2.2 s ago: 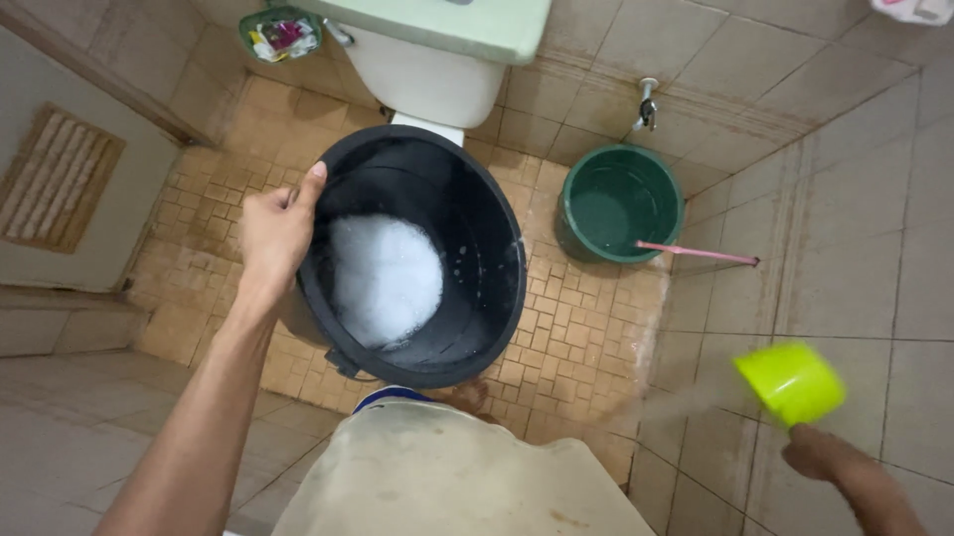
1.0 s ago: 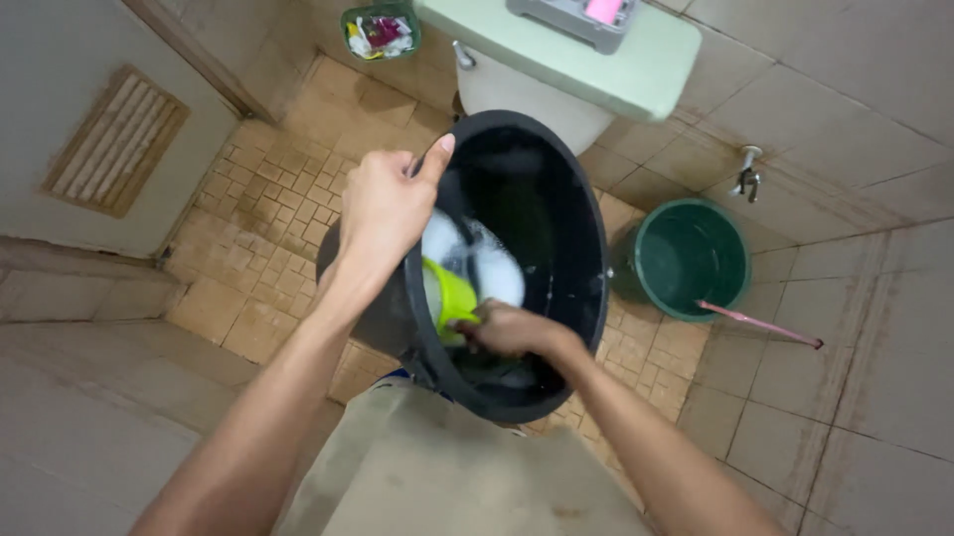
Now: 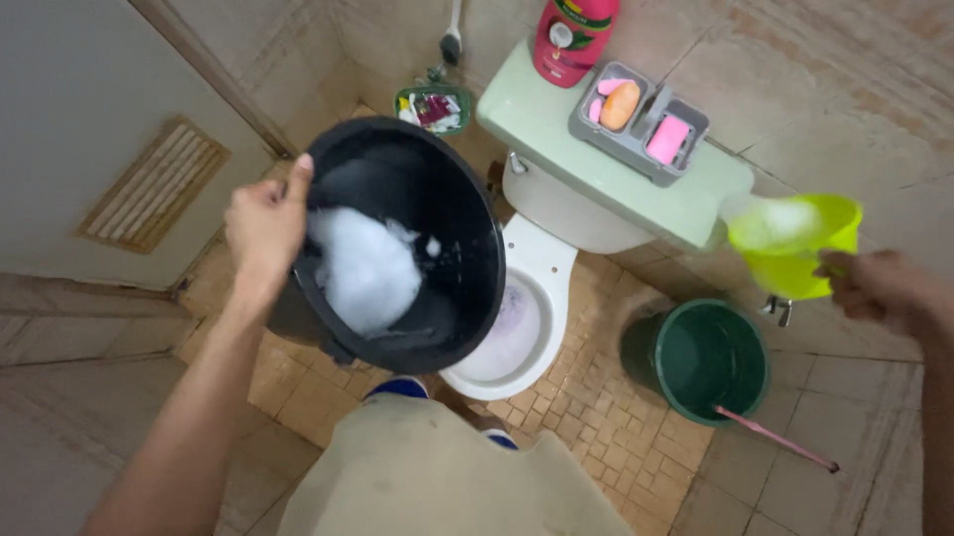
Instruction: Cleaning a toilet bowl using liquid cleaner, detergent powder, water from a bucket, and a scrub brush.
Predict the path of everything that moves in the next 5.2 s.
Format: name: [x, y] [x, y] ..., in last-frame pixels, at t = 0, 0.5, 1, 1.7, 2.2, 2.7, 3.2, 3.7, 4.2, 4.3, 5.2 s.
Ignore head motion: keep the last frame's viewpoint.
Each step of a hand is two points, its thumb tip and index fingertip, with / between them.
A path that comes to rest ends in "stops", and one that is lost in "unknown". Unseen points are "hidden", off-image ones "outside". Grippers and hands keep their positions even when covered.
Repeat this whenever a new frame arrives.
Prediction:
black plastic bucket: [388, 249] [334, 192] [275, 134] [247, 125] [265, 139] [318, 175] [336, 240] [194, 240] [85, 218] [94, 211] [230, 244]
lime green water dipper: [797, 246] [718, 194] [621, 50] outside [336, 119] [349, 170] [295, 260] [399, 174] [446, 173] [434, 216] [523, 316]
left hand: [313, 164]/[291, 223] [249, 97]/[232, 151] [184, 32]/[173, 91] [177, 18]/[163, 69] [209, 19]/[184, 73] [293, 33]/[247, 89] [275, 127]/[248, 178] [96, 175]/[76, 224] [4, 150]/outside [4, 142]/outside [177, 158]/[154, 196]
right hand: [831, 256]/[819, 278] [772, 189]/[757, 219] [669, 40]/[669, 82] outside/[634, 3] [388, 174]/[395, 171] [374, 248]/[376, 228] [331, 286]/[361, 315] [433, 201]/[439, 226] [448, 185]/[457, 196] [448, 229]/[460, 243] [482, 370]/[482, 379]

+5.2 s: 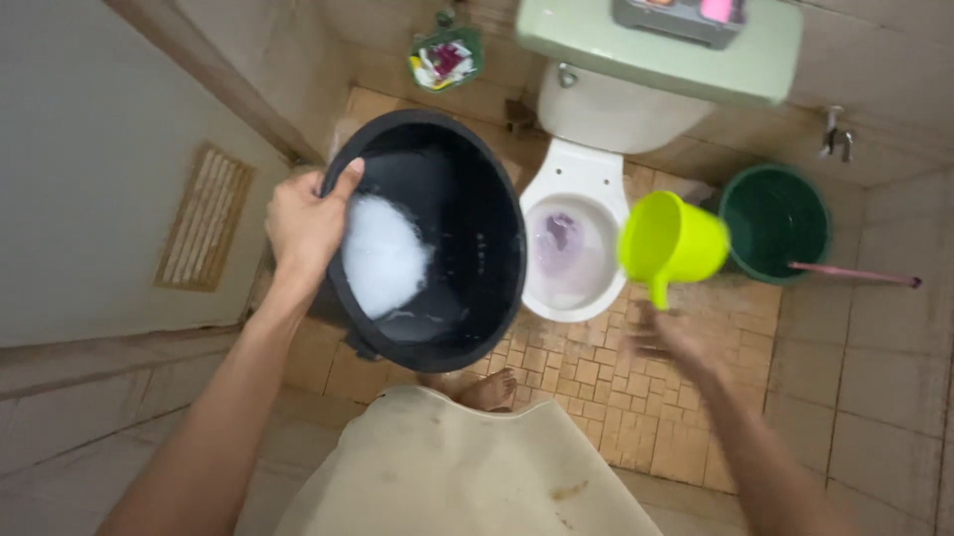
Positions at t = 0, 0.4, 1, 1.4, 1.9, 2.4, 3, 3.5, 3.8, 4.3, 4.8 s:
black plastic bucket: [422, 241] [550, 277] [638, 349] [655, 362] [680, 368] [715, 386] [747, 346] [824, 390] [834, 423] [827, 437] [791, 438]
lime green water dipper: [671, 241] [734, 302] [844, 272] [804, 239] [793, 214] [802, 209] outside [898, 534] outside outside outside
left hand: [358, 165]/[337, 213] [485, 199]/[465, 239] [539, 351]/[529, 353] [547, 355]/[549, 361] [553, 356]/[555, 362] [568, 360]/[563, 364] [648, 348]/[639, 346] [762, 362]/[754, 338] [801, 389]/[806, 358] [795, 361]/[790, 355] [808, 343]/[806, 337]
right hand: [646, 304]/[640, 315] [665, 321]/[651, 324] [717, 307]/[712, 324] [702, 289]/[697, 297] [698, 261]/[695, 267] [707, 250]/[703, 265] [847, 365]/[841, 386] [824, 476]/[811, 480] [793, 495]/[786, 501] [793, 483]/[790, 488] [774, 485]/[766, 485]

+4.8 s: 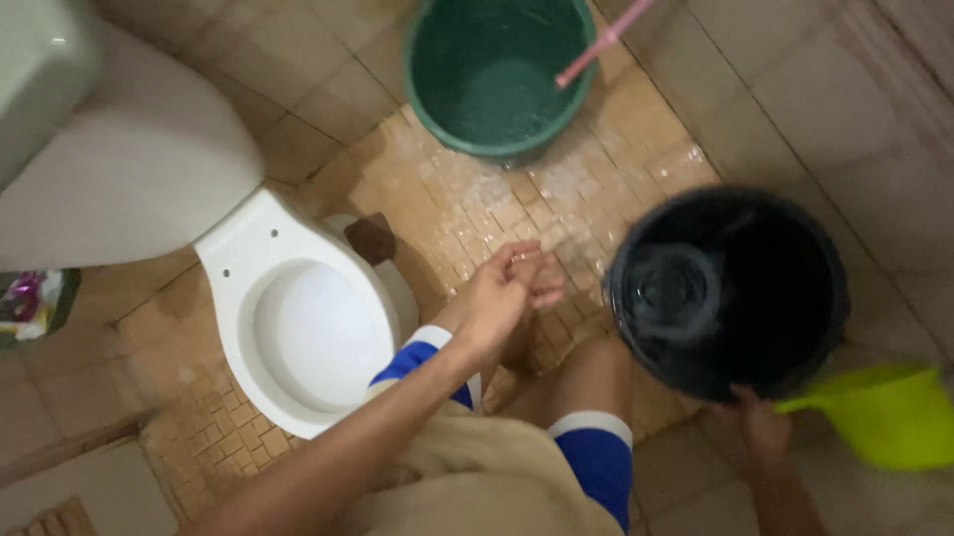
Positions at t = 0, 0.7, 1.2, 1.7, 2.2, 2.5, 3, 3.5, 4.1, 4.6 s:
black plastic bucket: [726, 295] [681, 300] stops
lime green water dipper: [887, 415] [685, 307] [628, 290] [628, 290] [628, 290] hidden hidden hidden hidden hidden
left hand: [530, 263]/[537, 243] [463, 253]/[469, 235] [379, 287]/[391, 264] outside/[52, 432] outside outside outside outside outside outside
right hand: [747, 382]/[744, 383] [677, 320]/[678, 331] [675, 313]/[669, 328] [228, 381]/[253, 379] outside outside outside outside outside outside

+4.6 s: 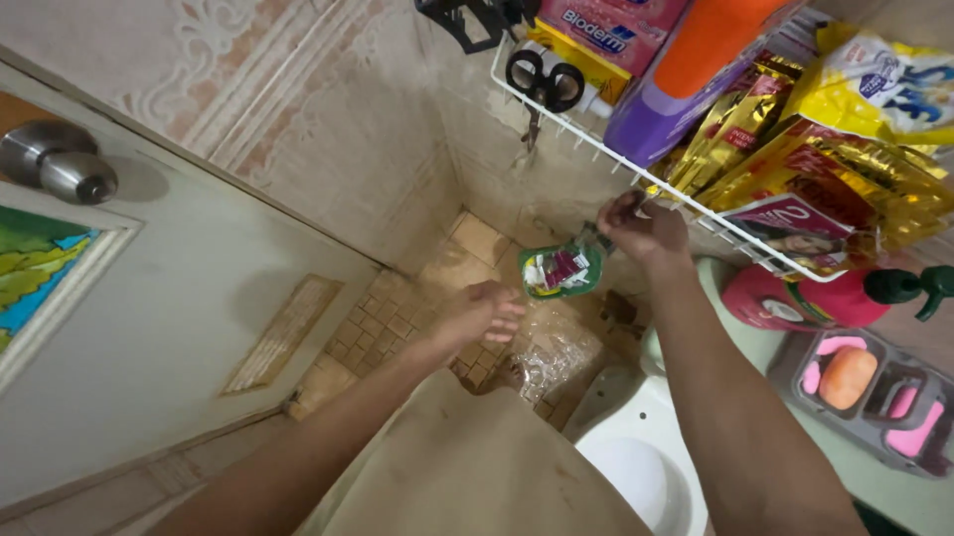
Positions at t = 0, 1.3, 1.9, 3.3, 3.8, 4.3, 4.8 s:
white scrub brush with dark bristles: [608, 226] [547, 437] outside [545, 535] [570, 505] outside [574, 504]
left hand: [506, 292]/[517, 296] [538, 530]/[540, 533] outside [525, 494]/[534, 490] stops
right hand: [640, 203]/[638, 198] outside/[504, 532] outside outside [575, 520]/[576, 528] outside [579, 523]/outside

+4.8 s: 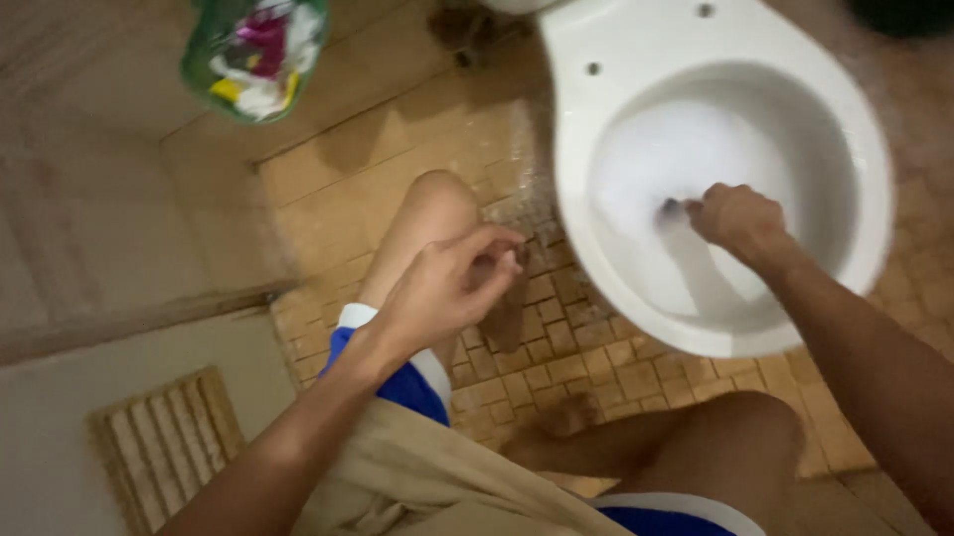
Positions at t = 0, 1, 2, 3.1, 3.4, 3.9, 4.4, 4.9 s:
white scrub brush with dark bristles: [678, 211] [712, 174] [740, 128] [670, 200] [653, 225] [615, 262] [636, 244] [649, 271]
left hand: [511, 264]/[520, 238] [521, 264]/[530, 242] [551, 203]/[571, 164] [640, 238]/[646, 191] [613, 251]/[609, 228] [595, 235]/[589, 224] [575, 256]/[569, 248] [575, 249]/[565, 244]
right hand: [691, 209]/[716, 227] [721, 185]/[749, 193] [765, 145]/[801, 145] [681, 214]/[688, 227] [650, 223]/[658, 229] [631, 275]/[636, 311] [644, 259]/[651, 257] [676, 284]/[675, 289]

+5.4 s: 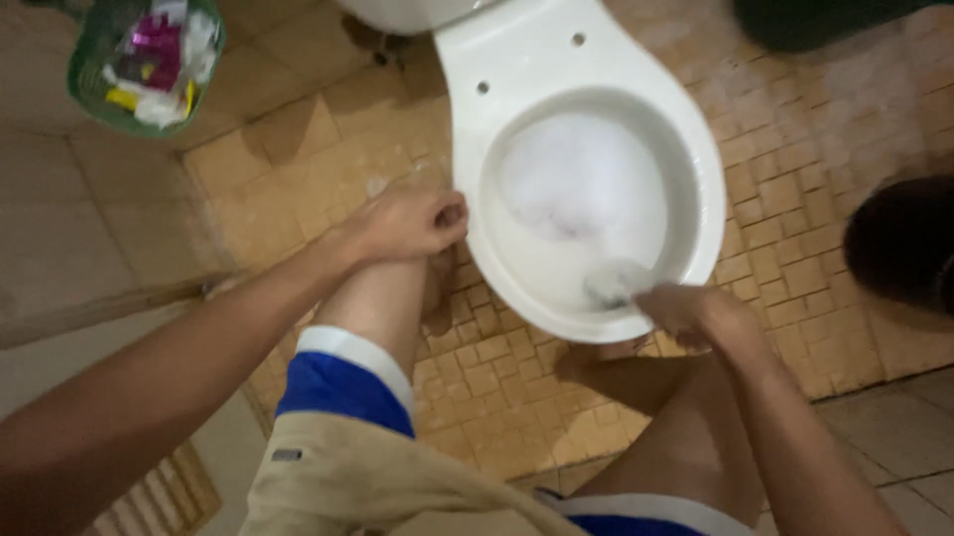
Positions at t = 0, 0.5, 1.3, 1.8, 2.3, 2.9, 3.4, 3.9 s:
white scrub brush with dark bristles: [617, 286] [573, 222] [650, 262] [590, 205] [584, 208] [646, 190] [585, 181] [581, 201]
right hand: [634, 297]/[650, 324] [577, 207]/[588, 222] [684, 277]/[698, 286] [597, 217]/[610, 235] [587, 205]/[605, 222] [670, 216]/[682, 223] [584, 187]/[603, 199] [571, 175]/[563, 168]

